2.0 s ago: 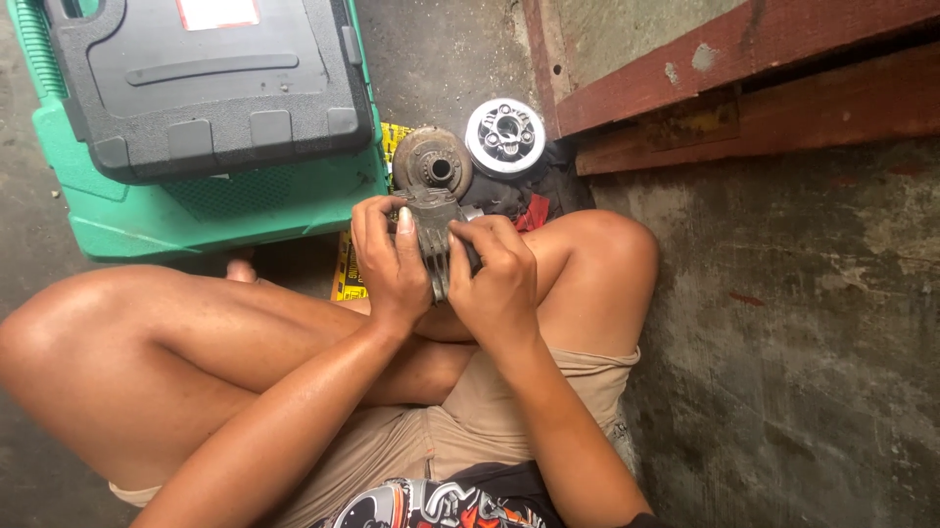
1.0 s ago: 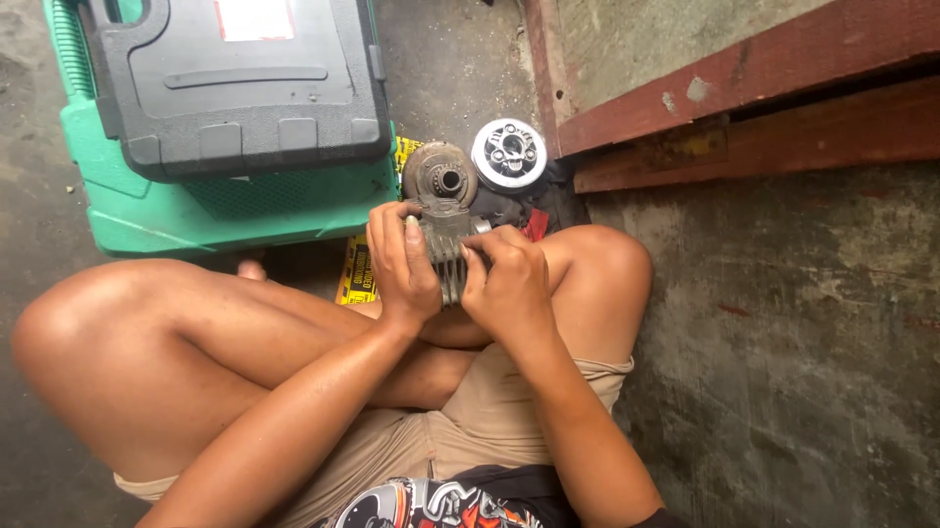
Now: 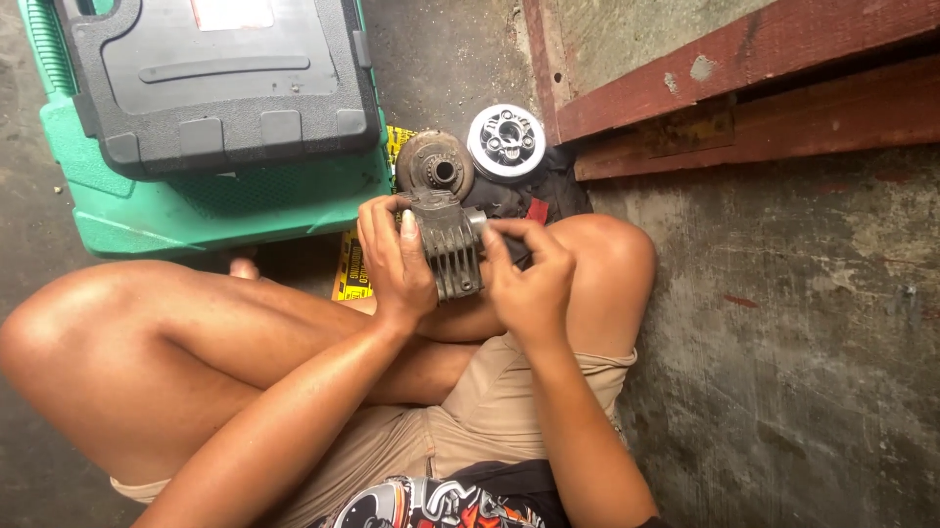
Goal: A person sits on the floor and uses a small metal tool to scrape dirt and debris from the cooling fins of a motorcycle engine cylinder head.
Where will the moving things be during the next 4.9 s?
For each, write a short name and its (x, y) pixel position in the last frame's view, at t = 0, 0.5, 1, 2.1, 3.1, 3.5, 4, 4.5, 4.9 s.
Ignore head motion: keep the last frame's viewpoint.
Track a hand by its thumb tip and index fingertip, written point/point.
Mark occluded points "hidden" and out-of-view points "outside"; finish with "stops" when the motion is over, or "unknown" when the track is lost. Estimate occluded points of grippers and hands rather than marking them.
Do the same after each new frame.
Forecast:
small dark folded abrasive scraper: (513, 249) (479, 257) (476, 251) (475, 258) (486, 265) (461, 273) (453, 257) (459, 253) (458, 249)
right hand: (486, 235)/(483, 230) (468, 243)/(466, 239) (468, 242)/(465, 242) (456, 239)/(454, 241) (467, 244)/(462, 248) (449, 248)/(441, 252) (442, 238)/(439, 240) (447, 234)/(443, 240) (446, 229)/(444, 239)

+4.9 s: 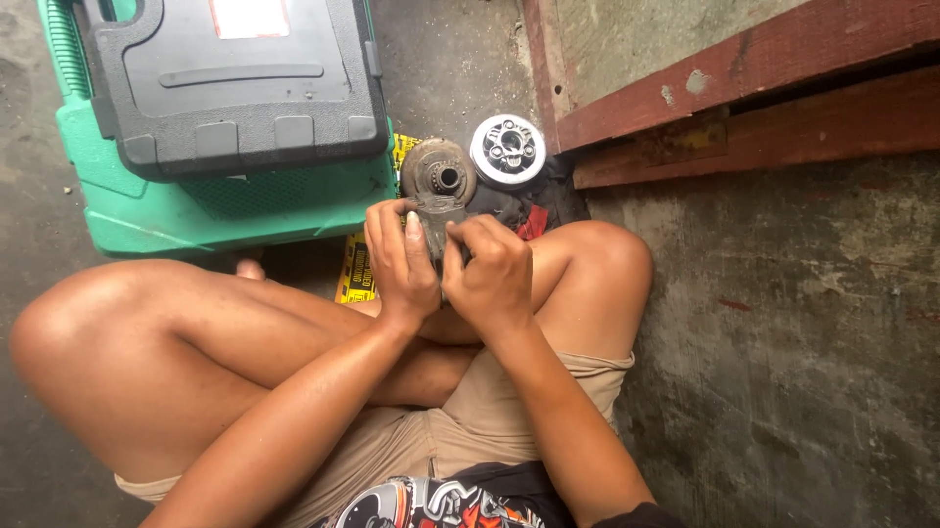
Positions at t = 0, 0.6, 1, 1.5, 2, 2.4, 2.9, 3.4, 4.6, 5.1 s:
grey finned cylinder head: (439, 242) (446, 246) (442, 244) (438, 240) (439, 238) (446, 247) (452, 247) (455, 239) (460, 243) (462, 244)
small dark folded abrasive scraper: (463, 249) (496, 241) (468, 262) (460, 252) (458, 249) (509, 241) (505, 249) (476, 243) (481, 246) (491, 256)
left hand: (409, 221)/(422, 209) (404, 223)/(421, 208) (408, 223)/(422, 213) (406, 224)/(421, 212) (413, 225)/(423, 210) (406, 222)/(422, 207) (425, 240)/(429, 208) (461, 235)/(458, 228) (464, 232)/(453, 235) (471, 236)/(456, 238)
right hand: (452, 230)/(450, 240) (471, 224)/(470, 224) (450, 241)/(448, 243) (441, 232)/(438, 236) (442, 227)/(437, 233) (479, 226)/(482, 222) (488, 238)/(481, 229) (485, 235)/(476, 227) (486, 248)/(485, 246) (504, 235)/(492, 245)

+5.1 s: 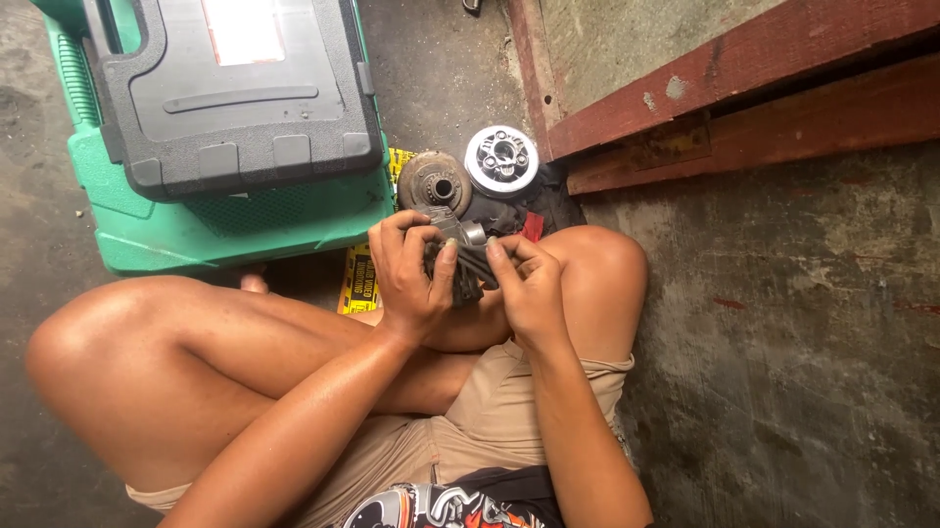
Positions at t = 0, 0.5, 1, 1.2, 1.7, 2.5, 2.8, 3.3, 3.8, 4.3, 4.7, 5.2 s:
small dark folded abrasive scraper: (477, 264) (491, 258) (487, 269) (489, 271) (469, 271) (484, 275) (479, 274) (478, 275) (511, 266) (507, 274) (502, 259) (495, 251)
left hand: (455, 245)/(443, 247) (439, 235)/(440, 251) (455, 248)/(444, 252) (445, 241)/(443, 254) (447, 239)/(445, 252) (444, 248)/(447, 246) (442, 238)/(442, 252) (439, 235)/(439, 257) (418, 240)/(429, 255) (415, 260)/(413, 225) (418, 245)/(407, 213) (416, 242)/(409, 206)
right hand: (490, 243)/(479, 253) (470, 259)/(474, 250) (471, 272)/(475, 256) (471, 276)/(474, 260) (466, 260)/(473, 285) (461, 263)/(466, 256) (455, 267)/(459, 259) (455, 266)/(448, 259) (488, 253)/(483, 250) (480, 261)/(477, 262) (486, 248)/(482, 251) (477, 239)/(467, 243)

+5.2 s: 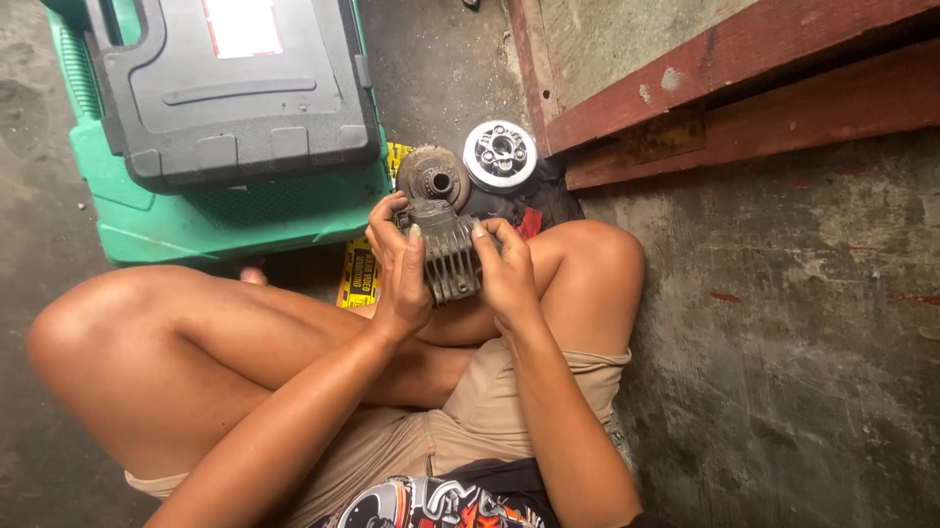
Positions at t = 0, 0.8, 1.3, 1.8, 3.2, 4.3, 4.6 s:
small dark folded abrasive scraper: (493, 243) hidden hidden hidden (516, 252) (465, 249) (446, 241)
left hand: (413, 233)/(407, 197) (455, 235)/(424, 249) (491, 251)/(446, 241) (462, 256)/(431, 249) (403, 228)/(424, 254) (404, 222)/(419, 250) (406, 220)/(420, 247)
right hand: (475, 231)/(465, 235) (488, 220)/(479, 226) (516, 218)/(507, 227) (501, 238)/(491, 232) (500, 245)/(499, 241) (446, 238)/(444, 236) (436, 237)/(436, 233)

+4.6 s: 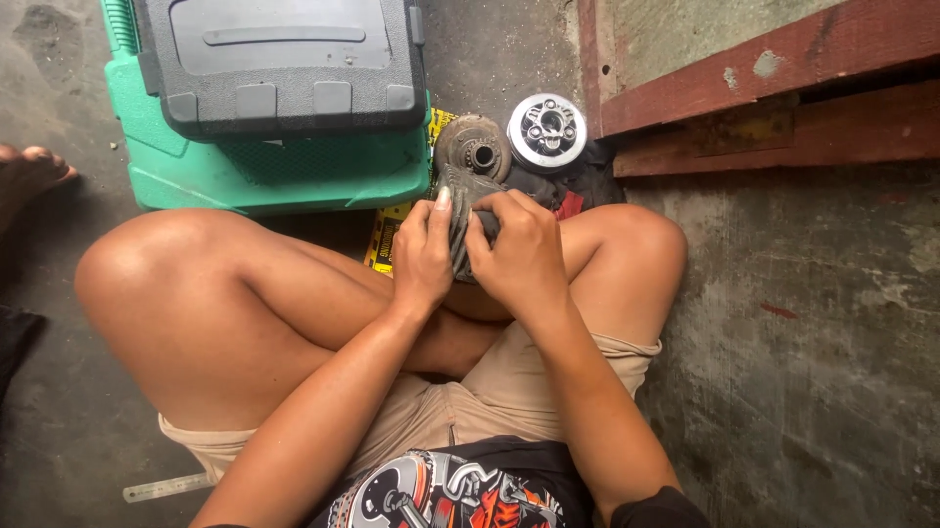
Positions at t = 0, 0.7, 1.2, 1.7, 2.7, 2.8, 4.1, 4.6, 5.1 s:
right hand: (476, 219)/(477, 215) (471, 224)/(468, 215) (479, 206)/(477, 203) (477, 205)/(474, 204) (482, 217)/(472, 206) (480, 213)/(474, 200) (482, 226)/(488, 192) (486, 218)/(486, 199) (487, 209)/(484, 199)

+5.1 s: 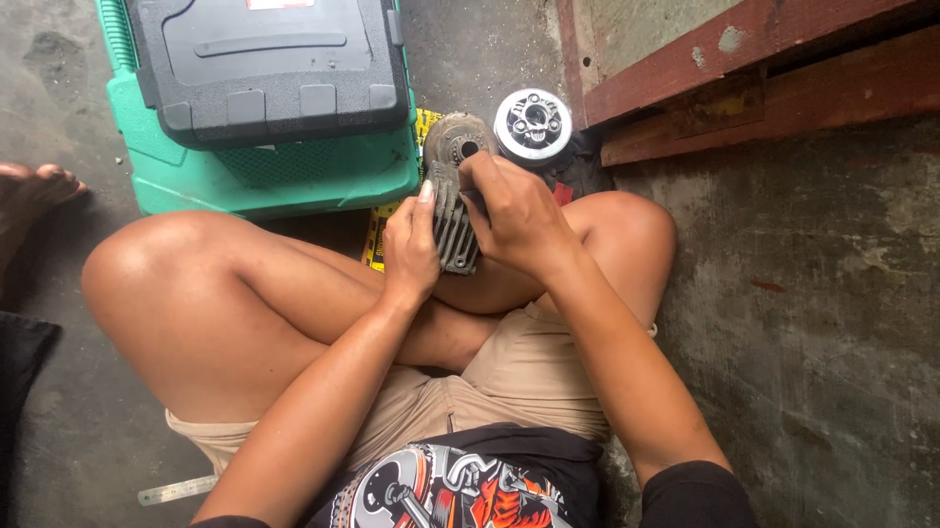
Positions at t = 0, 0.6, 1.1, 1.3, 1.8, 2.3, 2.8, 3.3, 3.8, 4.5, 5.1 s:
small dark folded abrasive scraper: (474, 201) (480, 202) (461, 188) (467, 194) (509, 212) (482, 212) (481, 205) (477, 204) (479, 206) (478, 220) (529, 203)
right hand: (471, 197)/(466, 186) (472, 197)/(472, 184) (465, 191)/(457, 175) (467, 188)/(463, 183) (486, 206)/(513, 198) (467, 216)/(486, 195) (470, 204)/(483, 188) (470, 201)/(478, 192) (466, 204)/(483, 190) (467, 219)/(478, 201) (509, 190)/(534, 186)

